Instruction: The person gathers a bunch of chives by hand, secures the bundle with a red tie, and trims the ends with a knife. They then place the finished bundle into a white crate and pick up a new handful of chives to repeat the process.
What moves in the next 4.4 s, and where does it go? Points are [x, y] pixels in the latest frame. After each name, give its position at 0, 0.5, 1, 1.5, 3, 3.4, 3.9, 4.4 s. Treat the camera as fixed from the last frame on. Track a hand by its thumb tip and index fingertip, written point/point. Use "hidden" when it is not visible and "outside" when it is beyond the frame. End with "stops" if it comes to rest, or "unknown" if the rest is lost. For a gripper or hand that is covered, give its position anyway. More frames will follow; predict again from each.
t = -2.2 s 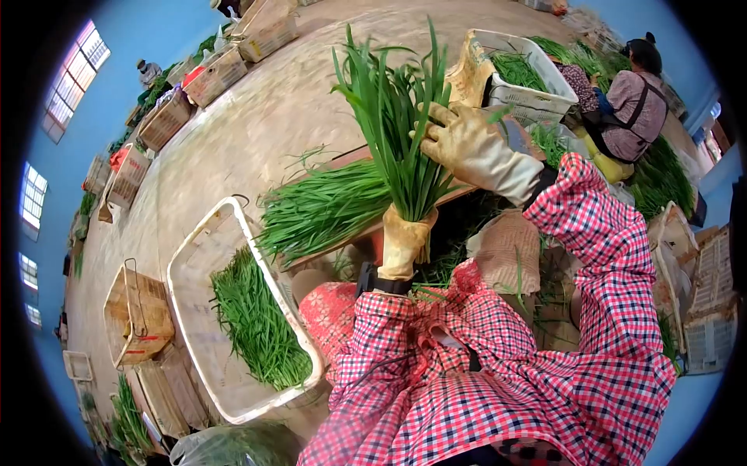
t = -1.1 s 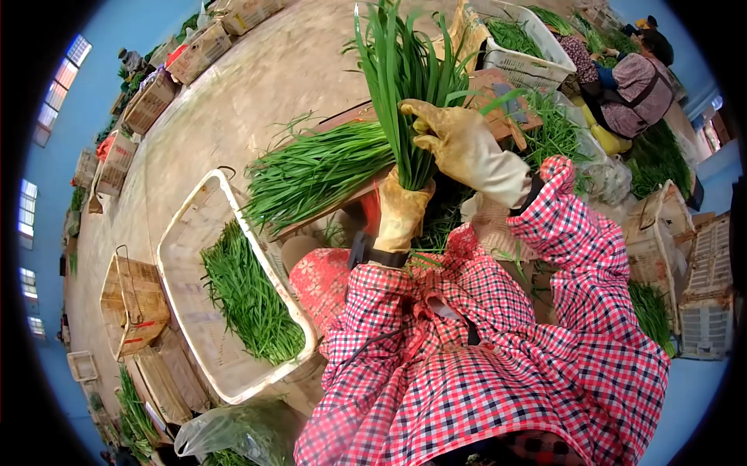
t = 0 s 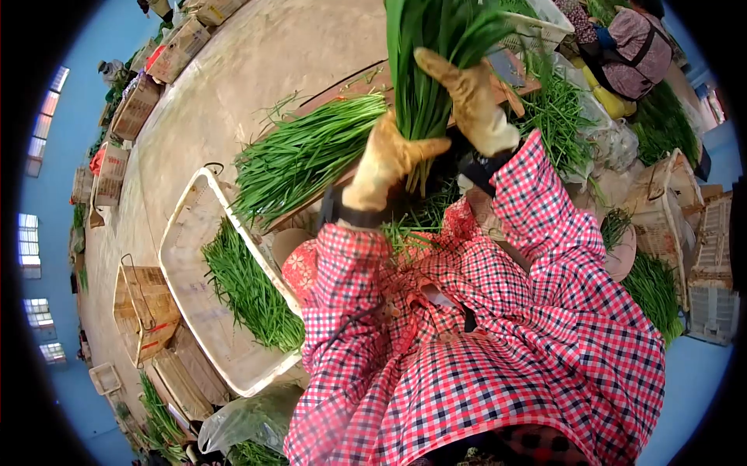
bunch of green chives: [425, 76] [429, 47] [404, 78] [329, 145] [312, 159] [306, 158] [312, 162] [315, 160]
left hand: [443, 140]/[433, 117] [446, 87]/[424, 65] [410, 99]/[428, 76] [330, 138]/[328, 109] [243, 187]/[230, 167] [354, 184]/[322, 129] [351, 186]/[334, 124] [347, 183]/[336, 123]
right hand: [442, 68]/[421, 54] [412, 63]/[415, 40] [373, 35]/[363, 32] [342, 141]/[335, 36] [373, 110]/[345, 101] [375, 118]/[350, 109] [373, 124]/[355, 117] [377, 127]/[353, 116]

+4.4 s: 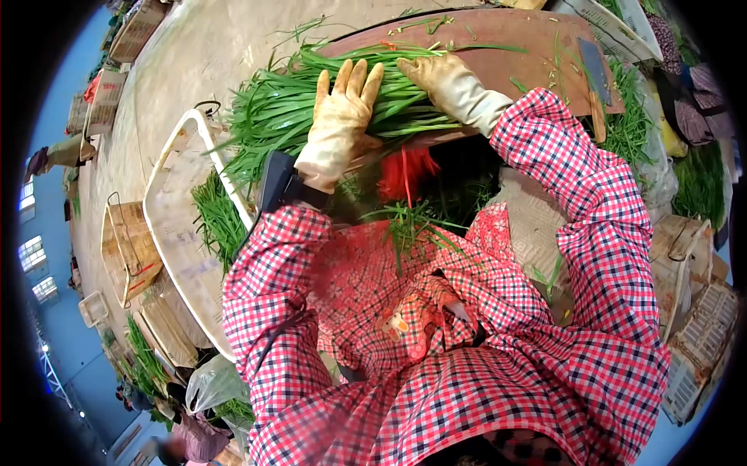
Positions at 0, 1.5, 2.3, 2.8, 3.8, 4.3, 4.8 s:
bunch of green chives: [338, 105] [328, 114] [345, 104] [339, 84] [291, 109] [299, 94] [327, 82]
red tie: [405, 170] [401, 170] [406, 147] [374, 45] hidden hidden [379, 28]
left hand: [376, 141]/[377, 65] [370, 124]/[377, 58] [374, 118]/[374, 72] [377, 100]/[370, 64] [374, 140]/[395, 96] [377, 105]/[354, 81] [389, 38]/[380, 33]
right hand: [427, 78]/[399, 58] [387, 52]/[403, 53] [413, 176]/[405, 168] [380, 62]/[373, 48] [405, 60]/[385, 46] [414, 58]/[404, 43] [389, 49]/[394, 43]

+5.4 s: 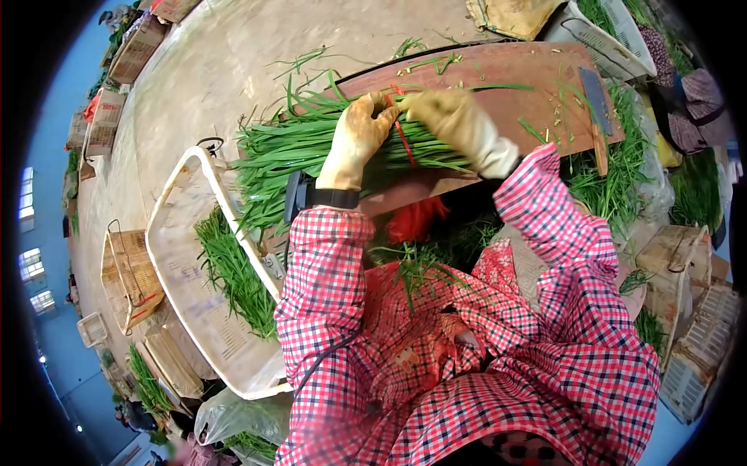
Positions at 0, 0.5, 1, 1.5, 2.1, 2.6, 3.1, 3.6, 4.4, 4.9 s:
bunch of green chives: [350, 140] [356, 139] [356, 141] [346, 141] [346, 146] [341, 146] [344, 143] [362, 149] [369, 147] [367, 145]
red tie: [400, 130] [403, 128] [402, 130] [398, 113] [402, 114] [393, 103] [398, 102] [403, 105] [395, 94] [395, 96]
left hand: [397, 106]/[388, 106] [403, 107]/[392, 96] [399, 110]/[390, 108] [401, 108]/[395, 102] [382, 95]/[393, 94] [397, 102]/[386, 118] [395, 105]/[387, 115] [390, 95]/[376, 99] [379, 97]/[374, 92] [378, 107]/[392, 98]
right hand: [412, 106]/[413, 114] [425, 103]/[412, 102] [415, 78]/[410, 71] [399, 134]/[415, 129] [400, 130]/[416, 126] [399, 129]/[402, 122] [413, 124]/[406, 106] [413, 124]/[414, 116] [407, 139]/[400, 118] [407, 138]/[400, 116]

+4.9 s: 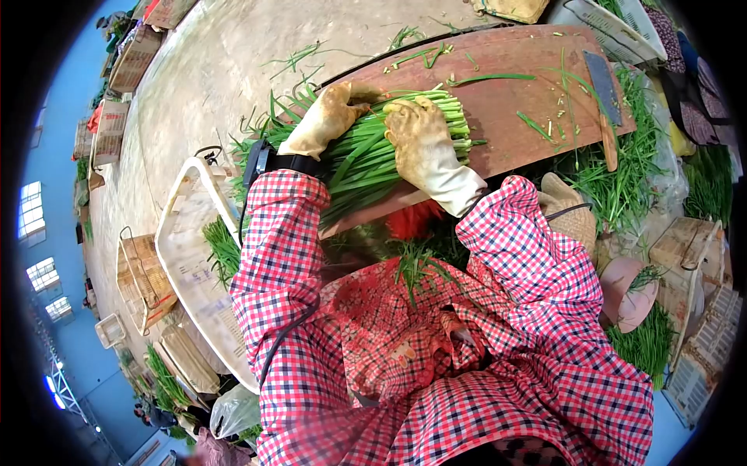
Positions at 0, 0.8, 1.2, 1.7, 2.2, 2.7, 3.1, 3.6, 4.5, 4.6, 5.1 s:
bunch of green chives: [356, 146] [358, 149] [359, 148] [356, 148] [357, 148] [352, 149] [355, 150] [346, 162] [357, 167] [354, 166] [353, 175]
red tie: [382, 94] [382, 98] [384, 95] [383, 92] [383, 94] [400, 121] [412, 142] [424, 138] [440, 137] [439, 138] [443, 156]
left hand: [365, 106]/[378, 96] [385, 100]/[373, 92] [386, 98]/[378, 98] [386, 93]/[382, 95] [387, 100]/[389, 98] [391, 102]/[388, 96] [394, 106]/[393, 88] [401, 112]/[393, 85] [410, 114]/[413, 97] [407, 113]/[403, 95] [423, 160]/[397, 101]
right hand: [394, 136]/[386, 114] [392, 139]/[386, 118] [390, 137]/[384, 122] [392, 139]/[386, 122] [388, 136]/[388, 121] [394, 134]/[393, 116] [398, 117]/[405, 109] [421, 132]/[422, 121] [444, 125]/[438, 115] [440, 124]/[434, 116] [432, 128]/[431, 122]

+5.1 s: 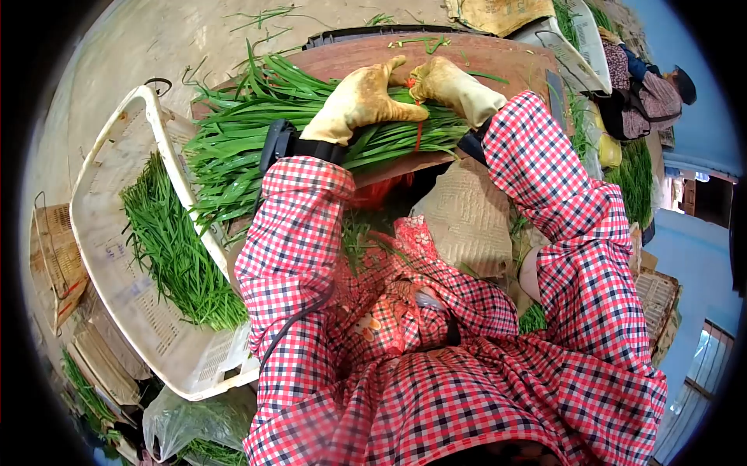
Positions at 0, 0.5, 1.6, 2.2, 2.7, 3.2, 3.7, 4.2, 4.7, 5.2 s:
bunch of green chives: [327, 126] [320, 127] [321, 126] [320, 124] [322, 129] [330, 125] [318, 119] [299, 151] [288, 135] [362, 43]
red tie: [419, 123] [415, 124] [415, 118] [416, 112] [408, 116] [401, 116] [390, 104] [361, 142] [381, 215] [376, 141]
left hand: [419, 115]/[398, 61] [416, 113]/[395, 60] [414, 110]/[398, 54] [411, 140]/[391, 69] [398, 151]/[383, 91] [391, 143]/[373, 108] [385, 117]/[373, 62] [305, 168]/[349, 139] [352, 191]/[333, 150] [397, 77]/[382, 35]
right hand: [416, 95]/[414, 91] [409, 97]/[408, 90] [405, 78]/[409, 74] [412, 81]/[417, 87] [391, 73]/[401, 83] [395, 167]/[403, 163] [405, 128]/[397, 63] [400, 177]/[406, 125] [348, 164]/[340, 120] outside

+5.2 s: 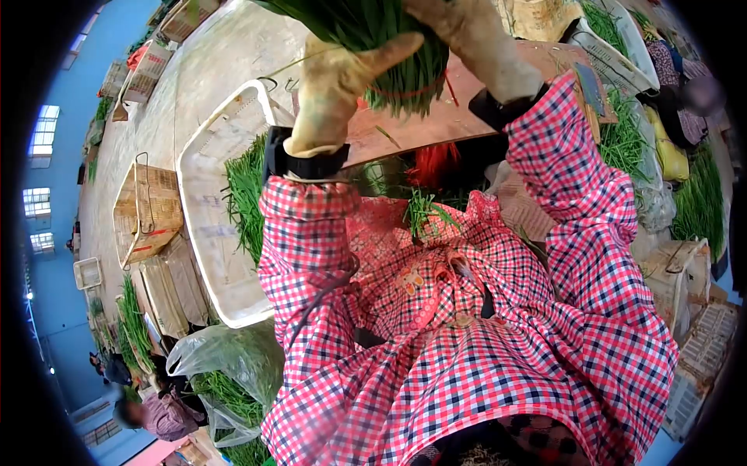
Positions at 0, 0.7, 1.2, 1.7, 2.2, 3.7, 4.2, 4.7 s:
bunch of green chives: [391, 35] [406, 46] [372, 76] [378, 94] [385, 88] [367, 97] [373, 100] [374, 110]
red tie: [409, 93] [416, 106] [440, 80] [423, 87] [410, 48] [425, 47] [431, 63] [431, 73]
left hand: [406, 49]/[401, 29] [395, 35]/[401, 25] [346, 107]/[319, 74] [383, 142]/[383, 141] [434, 104]/[438, 56] [439, 114]/[433, 58] [439, 121]/[449, 65] [440, 123]/[450, 73]
right hand: outside [386, 9]/outside outside [455, 119]/[451, 59] [493, 62]/[489, 51] [410, 44]/[416, 50] [411, 43]/[421, 52] [402, 47]/[410, 60]

